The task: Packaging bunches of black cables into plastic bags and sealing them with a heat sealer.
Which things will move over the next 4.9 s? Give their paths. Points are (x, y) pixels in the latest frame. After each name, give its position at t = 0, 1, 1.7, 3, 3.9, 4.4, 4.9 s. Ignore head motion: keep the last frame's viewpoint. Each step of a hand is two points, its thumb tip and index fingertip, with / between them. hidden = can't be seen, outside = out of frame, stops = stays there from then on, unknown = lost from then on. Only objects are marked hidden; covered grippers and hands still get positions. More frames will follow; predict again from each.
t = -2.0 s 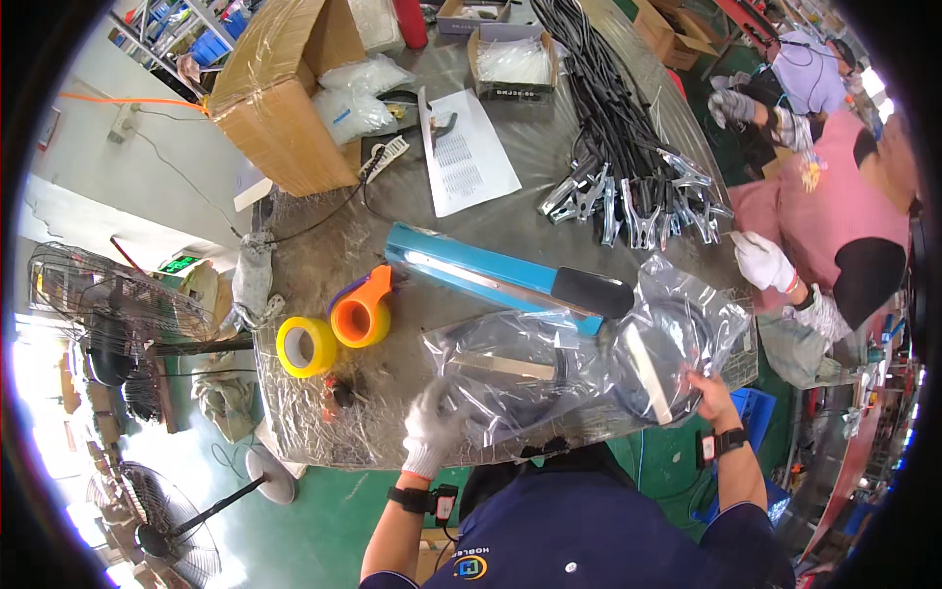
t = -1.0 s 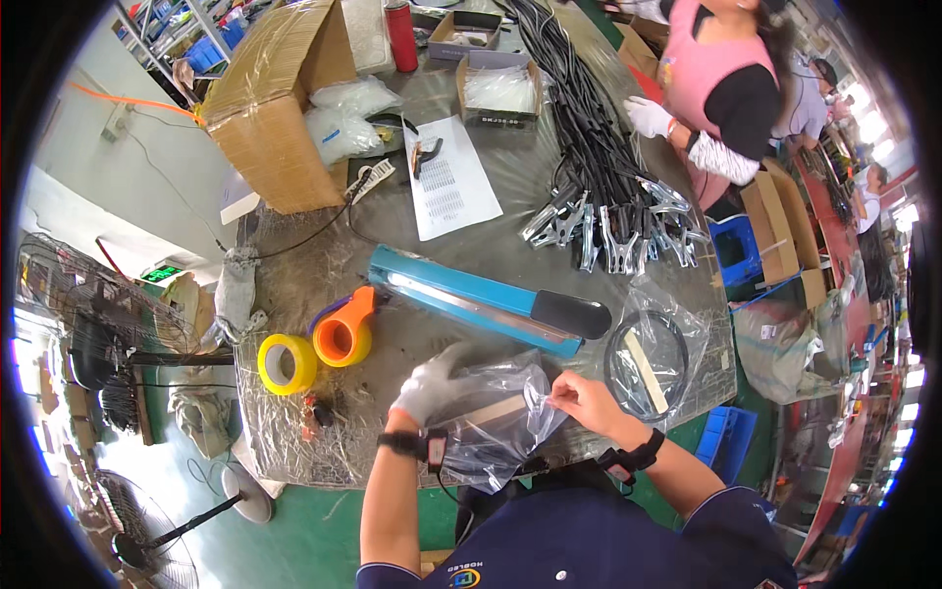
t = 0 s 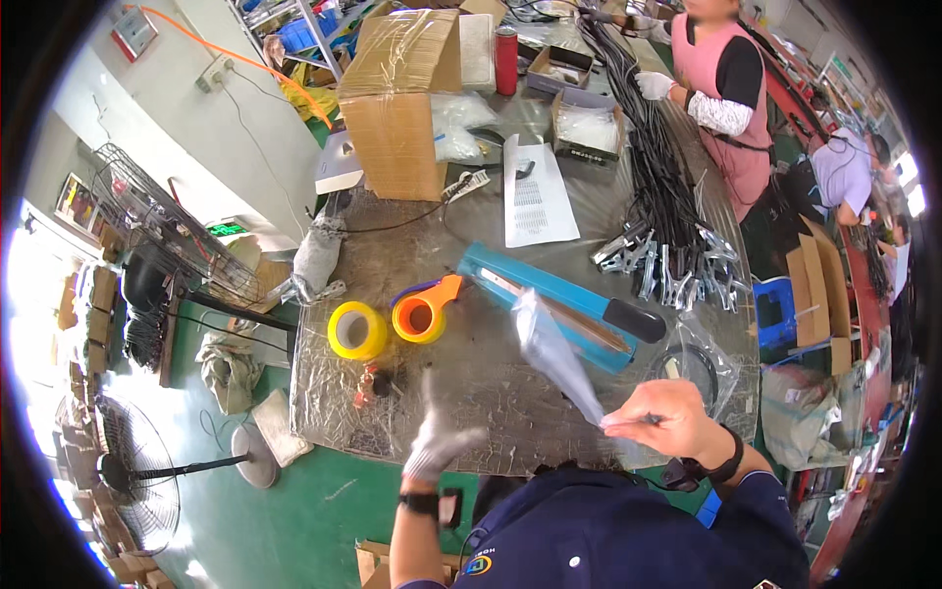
clear plastic bag: (556, 358) (495, 443) (545, 353) (523, 349) (521, 351) stops
coiled black cable: (552, 353) (488, 438) (539, 366) (516, 359) stops
wooden-handled wire brush: (515, 424) (489, 423) (542, 381) (530, 381) (527, 376) (525, 374) (515, 373)
blue heat sealer: (556, 306) (556, 306) (556, 306) (538, 303) (542, 294) (534, 298) (541, 309)
left hand: (489, 435)/(436, 369) (403, 459)/(417, 454) (515, 291)/(499, 293) (512, 385)/(502, 356) (546, 310)/(541, 280) (512, 379)/(501, 346) (490, 370)/(488, 341)
right hand: (607, 434)/(610, 421) (623, 483)/(613, 481) (635, 329)/(639, 326) (577, 362)/(568, 320) (568, 358)/(559, 321) (563, 352)/(556, 306) (588, 450)/(580, 440)

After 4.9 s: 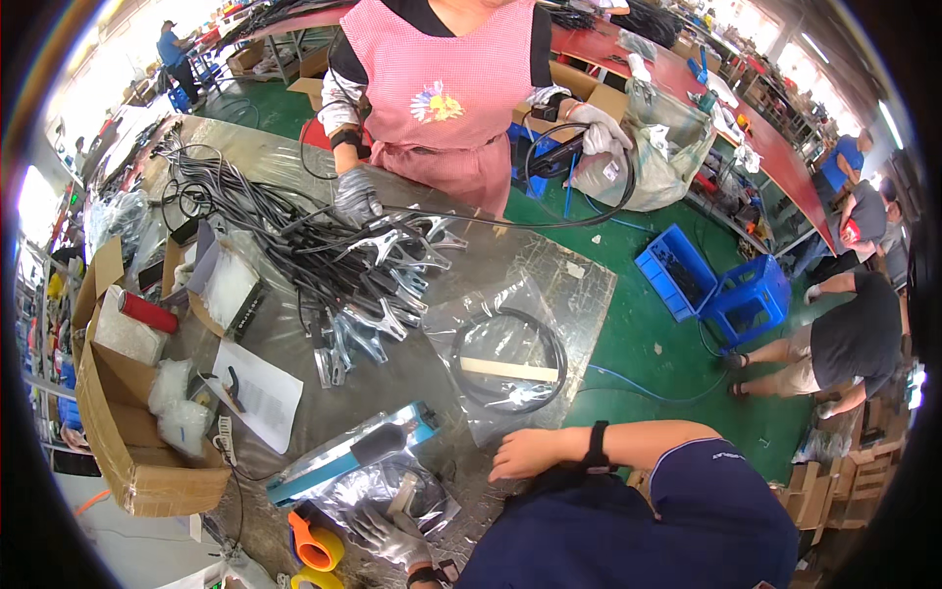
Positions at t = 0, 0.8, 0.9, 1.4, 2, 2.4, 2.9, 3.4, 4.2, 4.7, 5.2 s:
clear plastic bag: (386, 486) (378, 483) (377, 482) (379, 481) (378, 481) (378, 482) (378, 482) (388, 485) (413, 560) (428, 501) (428, 501)
coiled black cable: (390, 493) (384, 492) (384, 491) (385, 489) (385, 490) (385, 491) (385, 492) (391, 499) (417, 571) (413, 511) (413, 510)
wooden-handled wire brush: (403, 495) (401, 493) (402, 492) (402, 492) (401, 493) (402, 494) (404, 496) hidden hidden (410, 517) (411, 519)
left hand: (390, 513)/(362, 505) (388, 512)/(360, 502) (388, 511)/(360, 501) (389, 509)/(360, 503) (388, 510)/(360, 502) (388, 511)/(361, 501) (391, 514)/(361, 505) (349, 497)/(331, 504) outside/(415, 587) (431, 541)/(392, 538) (431, 542)/(395, 540)
right hand: (507, 477)/(493, 478) (531, 461)/(537, 453) (531, 460)/(537, 452) (532, 461)/(536, 452) (532, 461)/(537, 452) (532, 461)/(537, 452) (529, 443)/(527, 440) (525, 406)/(505, 374) (452, 542)/(419, 528) (456, 479)/(456, 477) (458, 484)/(462, 479)

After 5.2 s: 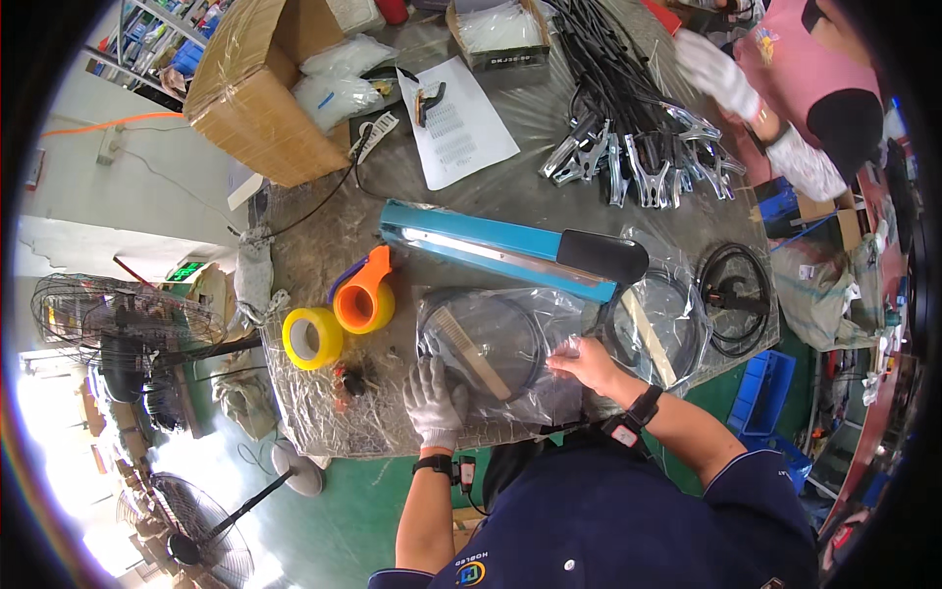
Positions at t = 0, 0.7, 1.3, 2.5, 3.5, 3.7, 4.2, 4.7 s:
wooden-handled wire brush: (471, 352) (467, 346) (467, 345) hidden (473, 359) (476, 354) (476, 346) (688, 332)
left hand: (460, 387)/(435, 357) (547, 373)/(526, 353) (534, 366)/(522, 363) (482, 331)/(474, 298) (452, 361)/(420, 345) (452, 359)/(425, 347) (445, 360)/(422, 347) (431, 362)/(411, 347)
right hand: (547, 360)/(550, 360) (536, 368)/(542, 365) (541, 369)/(544, 372) (512, 376)/(521, 371) (521, 372)/(513, 365) (505, 379)/(508, 374) (496, 389)/(501, 368) (714, 357)/(703, 341)

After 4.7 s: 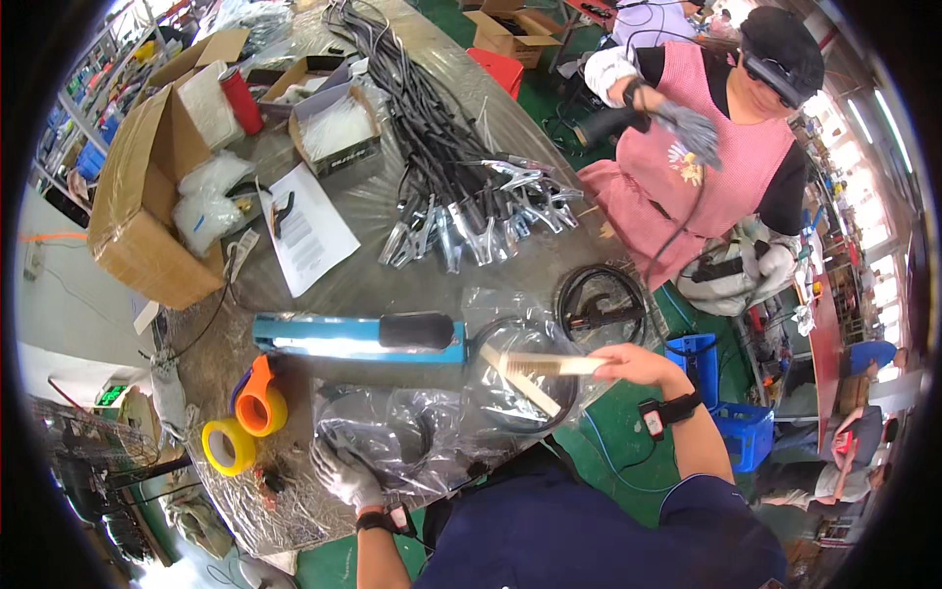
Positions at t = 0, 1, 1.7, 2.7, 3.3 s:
clear plastic bag: (405, 434) (402, 429) (403, 446) (408, 443) (288, 479)
coiled black cable: (375, 430) (386, 425) (389, 450) (402, 428) (467, 422)
wooden-handled wire brush: (556, 364) (540, 281) stops
left hand: (337, 450)/(315, 440) (340, 440)/(325, 440) (357, 453)/(359, 444) (340, 479)/(345, 472) (228, 530)/(222, 525)
right hand: (592, 377)/(578, 366) (440, 432)/(434, 405) (415, 441)/(406, 421) (442, 400)/(427, 400) (471, 383)/(456, 383)

